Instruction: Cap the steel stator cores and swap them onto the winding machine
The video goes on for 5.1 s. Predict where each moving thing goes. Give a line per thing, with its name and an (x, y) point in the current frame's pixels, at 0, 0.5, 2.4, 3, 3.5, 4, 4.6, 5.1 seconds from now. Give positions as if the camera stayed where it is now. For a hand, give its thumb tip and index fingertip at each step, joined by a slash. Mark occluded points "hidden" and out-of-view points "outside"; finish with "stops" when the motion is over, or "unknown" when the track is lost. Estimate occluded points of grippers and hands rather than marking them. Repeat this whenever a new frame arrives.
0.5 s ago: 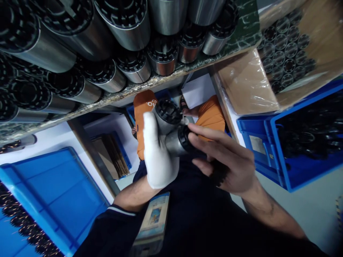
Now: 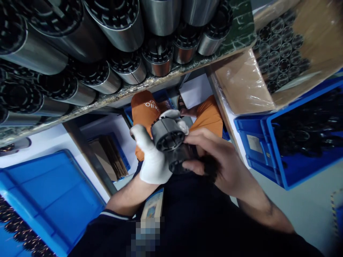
steel stator core: (167, 134) (181, 137) (164, 141) (171, 143) (193, 192) hidden outside hidden
steel stator core: (180, 157) (184, 157) (177, 164) (178, 171) (201, 213) hidden outside hidden
black plastic end caps: (210, 168) (206, 152) (198, 157) (193, 182) (231, 248) hidden hidden hidden
left hand: (136, 112)/(175, 114) (173, 124)/(188, 131) (177, 149)/(175, 132) (146, 127)/(176, 127) unknown
right hand: (182, 162)/(181, 145) (201, 158)/(212, 150) (202, 167)/(211, 160) (194, 196)/(193, 198) unknown

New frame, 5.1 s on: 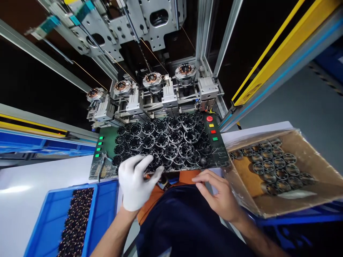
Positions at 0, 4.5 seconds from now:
blue-handled wire cutters: (103, 161) (204, 57)
right hand: (198, 183)/(193, 184) (181, 61)/(178, 55)

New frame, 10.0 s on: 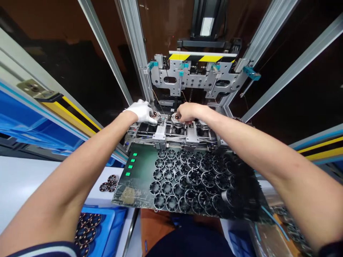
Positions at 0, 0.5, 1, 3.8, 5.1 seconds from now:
copper-wound stator: (154, 114) (144, 101) (135, 177) (138, 173) (138, 173)
copper-wound stator: (177, 116) (174, 108) (143, 167) (146, 163) (146, 163)
copper-wound stator: (207, 118) (207, 118) (207, 118) (124, 197) (127, 195)
copper-wound stator: (236, 121) (236, 121) (236, 121) (136, 193) (140, 187)
left hand: (157, 123)/(151, 116) (149, 113)/(137, 106) (139, 185)/(134, 180) (132, 200)/(127, 196) (185, 179)/(175, 164)
right hand: (178, 122)/(179, 118) (171, 124)/(177, 122) (135, 170)/(138, 164) (132, 207)/(130, 208) (221, 177)/(223, 167)

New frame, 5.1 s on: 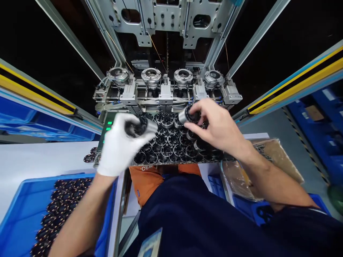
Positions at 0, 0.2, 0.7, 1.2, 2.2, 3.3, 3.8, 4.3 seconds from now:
black-capped steel stator core: (141, 127) (120, 84) (117, 76) (120, 84) (132, 147) (117, 78) (110, 58) (114, 68)
black-capped steel stator core: (190, 116) (177, 85) (170, 77) (166, 83) (178, 139) (165, 74) (154, 63) (150, 67)
left hand: (153, 132)/(141, 119) (137, 95)/(122, 72) (133, 87)/(113, 64) (131, 90)/(119, 74) (142, 160)/(139, 120) (133, 91)/(123, 72) (124, 71)/(115, 55) (120, 76)/(116, 63)
right hand: (186, 124)/(188, 115) (170, 97)/(173, 78) (167, 87)/(166, 71) (163, 91)/(165, 76) (177, 166)/(184, 111) (160, 90)/(160, 70) (155, 75)/(151, 59) (153, 81)/(147, 67)

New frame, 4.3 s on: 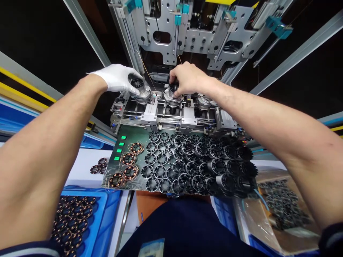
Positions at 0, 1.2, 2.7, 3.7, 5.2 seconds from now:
black-capped steel stator core: (174, 86) (178, 93) (178, 93) (178, 93) hidden
black-capped steel stator core: hidden hidden (198, 88) (196, 111) (213, 88)
black-capped steel stator core: hidden hidden (252, 101) (246, 116) (246, 93)
left hand: (143, 92)/(140, 79) (158, 110)/(145, 79) (207, 101)/(201, 73) (209, 123)/(200, 102) (217, 97)/(213, 80)
right hand: (174, 99)/(171, 85) (218, 142)/(210, 119) (245, 109)/(250, 90) (239, 126)/(244, 107) (240, 103)/(243, 88)

